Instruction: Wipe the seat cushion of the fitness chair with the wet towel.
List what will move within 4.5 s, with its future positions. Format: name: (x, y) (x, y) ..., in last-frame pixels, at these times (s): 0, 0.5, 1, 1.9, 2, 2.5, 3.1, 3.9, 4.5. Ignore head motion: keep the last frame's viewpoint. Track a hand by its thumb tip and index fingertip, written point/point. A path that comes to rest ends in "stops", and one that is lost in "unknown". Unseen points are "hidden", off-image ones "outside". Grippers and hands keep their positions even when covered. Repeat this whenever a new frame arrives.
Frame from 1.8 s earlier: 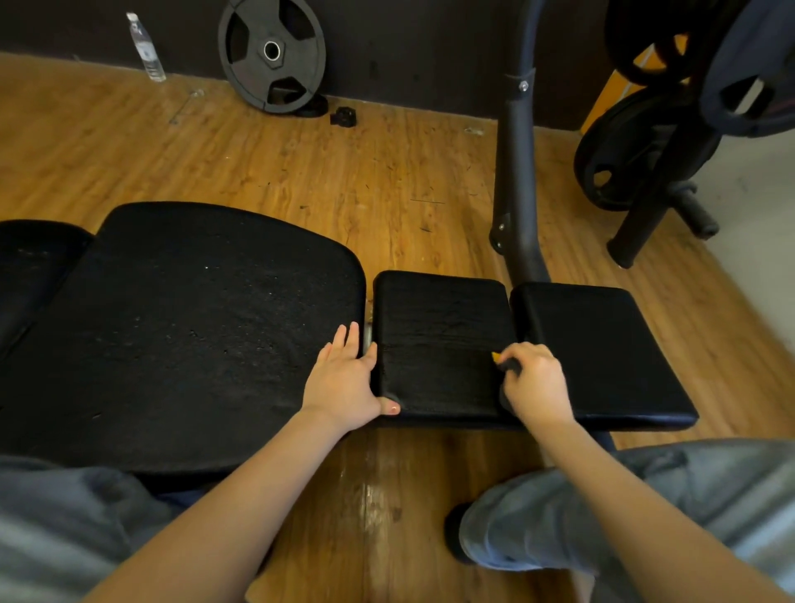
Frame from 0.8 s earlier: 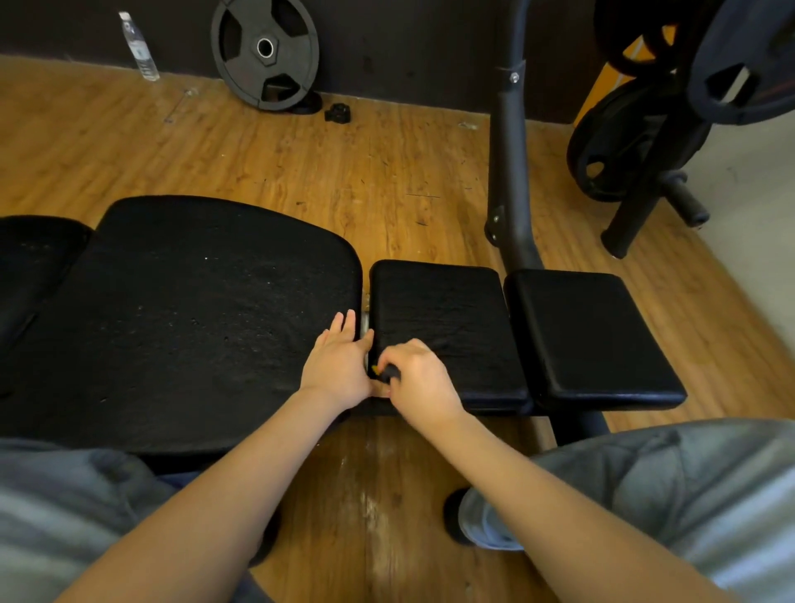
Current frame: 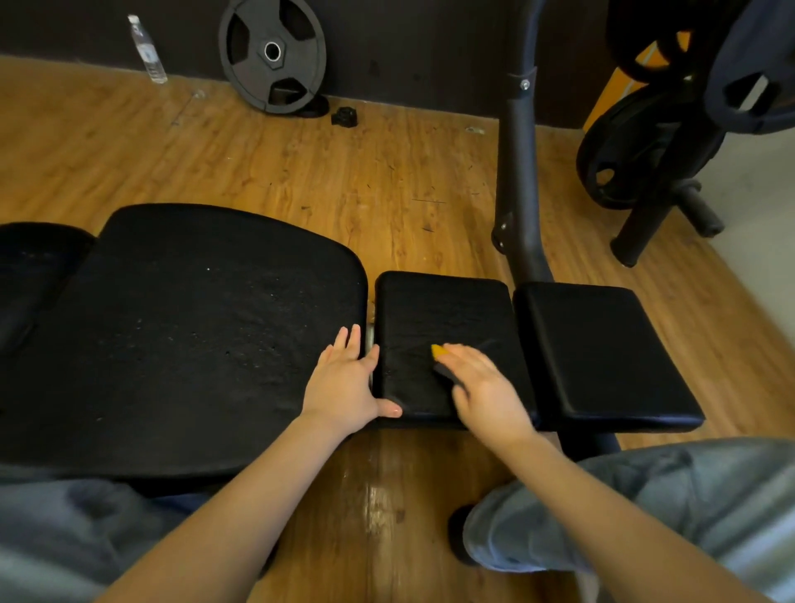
dark grey and yellow towel: (443, 366) (421, 368) (389, 330) (459, 305) (409, 322) (428, 320) (412, 287) (456, 351) (398, 310)
left hand: (403, 400)/(378, 330) (403, 397)/(378, 329) (404, 398)/(377, 329) (405, 397)/(378, 330) (404, 397)/(378, 330) (405, 397)/(378, 330) (404, 397)/(377, 340) (404, 397)/(378, 343) (390, 391)/(361, 329)
right hand: (460, 383)/(442, 349) (439, 388)/(418, 354) (404, 337)/(383, 311) (464, 315)/(457, 296) (420, 332)/(408, 309) (436, 330)/(429, 307) (426, 302)/(417, 282) (476, 367)/(452, 337) (411, 313)/(391, 288)

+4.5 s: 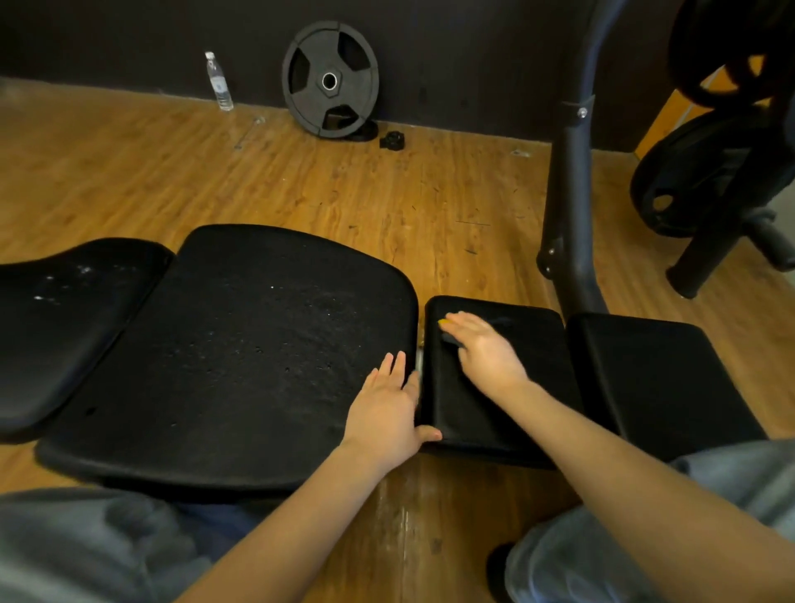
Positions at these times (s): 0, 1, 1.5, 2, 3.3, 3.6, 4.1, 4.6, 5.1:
dark grey and yellow towel: (450, 336) (401, 312) (394, 451) (382, 337) (331, 477) (337, 458) (366, 287) (362, 330) (345, 419)
left hand: (443, 419)/(414, 353) (319, 412)/(278, 339) (319, 412)/(279, 340) (319, 412)/(280, 340) (320, 412)/(279, 340) (302, 411)/(272, 339) stops
right hand: (464, 339)/(444, 313) (404, 308)/(392, 312) (388, 456)/(371, 450) (376, 342)/(362, 335) (317, 478)/(307, 468) (337, 462)/(321, 455) (372, 282)/(363, 284) (363, 328)/(352, 334) (327, 432)/(332, 385)

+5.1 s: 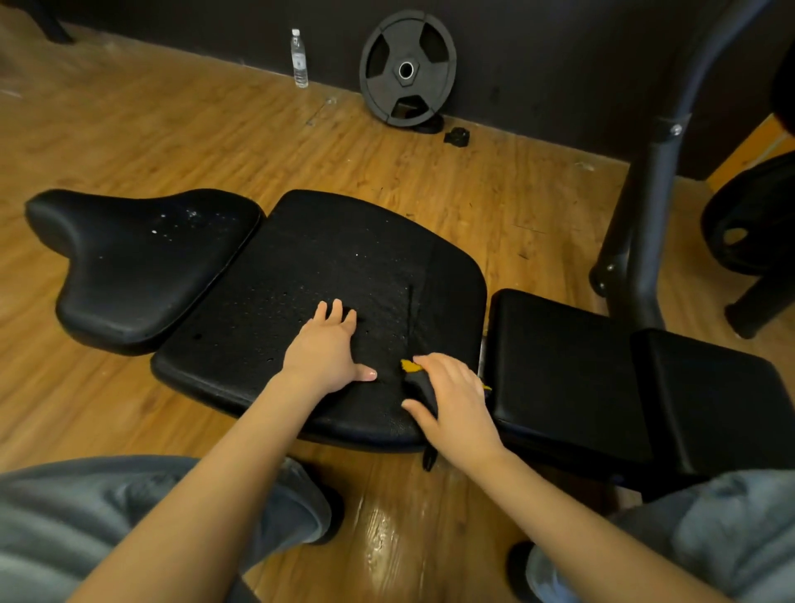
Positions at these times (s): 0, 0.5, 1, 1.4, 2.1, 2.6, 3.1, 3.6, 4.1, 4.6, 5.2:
dark grey and yellow towel: (420, 384) (402, 395) (433, 242) (413, 305) (373, 400) (418, 255) (424, 231) (347, 402) (354, 387) (410, 226) (323, 411)
left hand: (374, 371)/(351, 301) (338, 390)/(331, 317) (334, 395)/(333, 317) (334, 394)/(334, 315) (331, 397)/(331, 319) (333, 396)/(334, 316) (333, 400)/(335, 317) (331, 401)/(336, 317) (299, 401)/(285, 308) stops
right hand: (402, 393)/(410, 351) (400, 397)/(392, 393) (438, 240)/(437, 250) (410, 303)/(408, 312) (367, 403)/(355, 403) (422, 257)/(412, 263) (425, 231)/(420, 238) (338, 397)/(340, 402) (350, 389)/(339, 389) (412, 223)/(411, 238) (318, 404)/(314, 402)

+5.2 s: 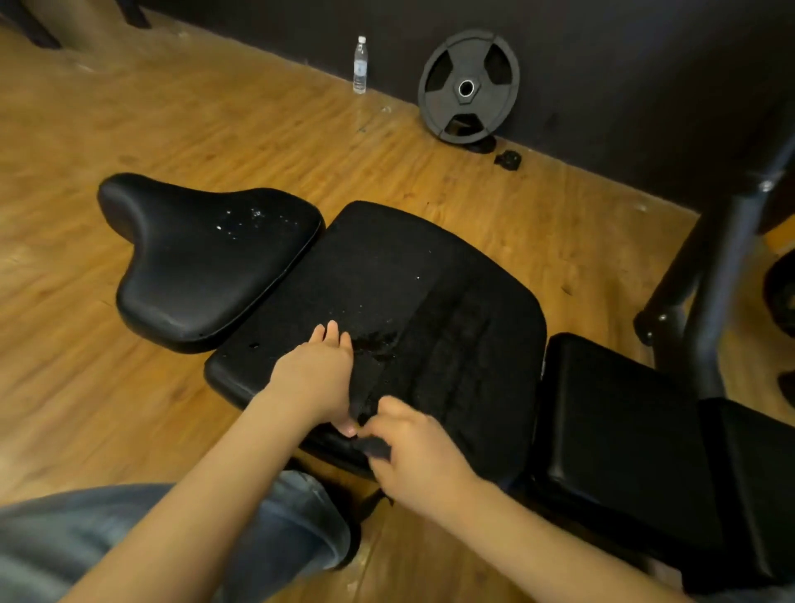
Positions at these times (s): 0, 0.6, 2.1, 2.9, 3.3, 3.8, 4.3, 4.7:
dark grey and yellow towel: (375, 446) (390, 413) (353, 439) (443, 232) (393, 305) (336, 420) (398, 284) (436, 224)
left hand: (350, 430)/(345, 322) (352, 427)/(346, 327) (328, 441)/(321, 330) (324, 438)/(301, 322) (326, 435)/(303, 321) (305, 429)/(278, 322) (303, 429)/(270, 320) (301, 421)/(274, 317)
right hand: (372, 438)/(366, 434) (387, 414)/(376, 408) (351, 432)/(345, 426) (449, 234)/(441, 239) (387, 298)/(384, 305) (333, 415)/(328, 413) (396, 278)/(390, 285) (441, 224)/(434, 229)

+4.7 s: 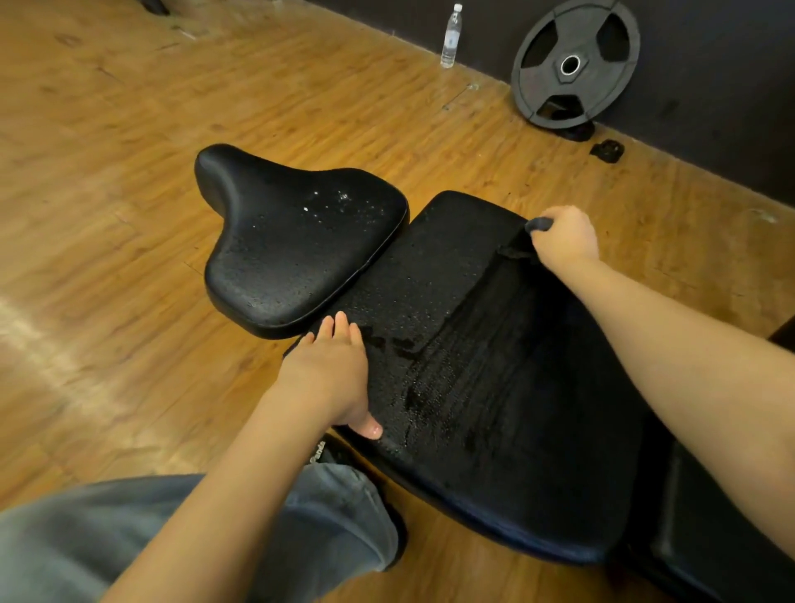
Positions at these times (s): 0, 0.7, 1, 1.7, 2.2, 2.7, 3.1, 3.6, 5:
dark grey and yellow towel: (539, 225) (371, 419) (398, 369) (501, 234) (353, 395) (423, 297) (515, 219) (345, 362) (438, 236)
left hand: (374, 433)/(354, 313) (348, 425)/(358, 317) (345, 422)/(340, 307) (348, 414)/(343, 303) (341, 400)/(342, 303) (351, 415)/(317, 317) (343, 391)/(318, 348) (336, 379)/(320, 348) (345, 385)/(331, 315)
right hand: (546, 227)/(535, 230) (366, 411)/(372, 423) (395, 363)/(385, 361) (505, 235)/(497, 239) (346, 392)/(369, 408) (421, 289)/(418, 301) (520, 218)/(516, 224) (339, 362)/(344, 357) (443, 230)/(435, 225)

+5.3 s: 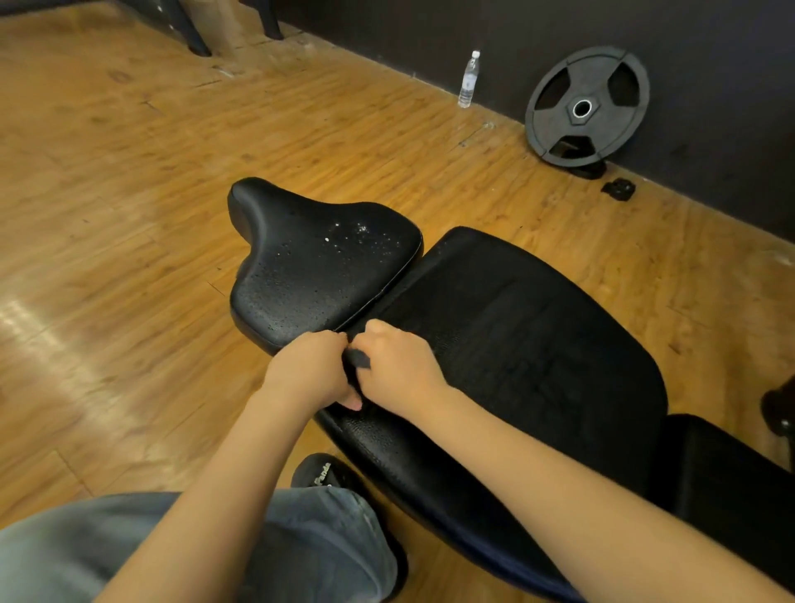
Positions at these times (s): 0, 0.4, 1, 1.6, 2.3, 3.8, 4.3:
dark grey and yellow towel: (356, 358) (328, 393) (447, 245) (388, 342) (574, 360) (487, 280) (604, 341)
left hand: (354, 403)/(342, 346) (327, 420)/(310, 393) (370, 373)/(336, 341) (373, 375)/(342, 340) (372, 372)/(343, 348) (419, 371)/(399, 306) (416, 374)/(397, 311)
right hand: (354, 350)/(359, 354) (324, 405)/(321, 383) (447, 237)/(449, 244) (392, 333)/(388, 332) (572, 355)/(568, 351) (455, 245)/(449, 244) (613, 343)/(603, 331)

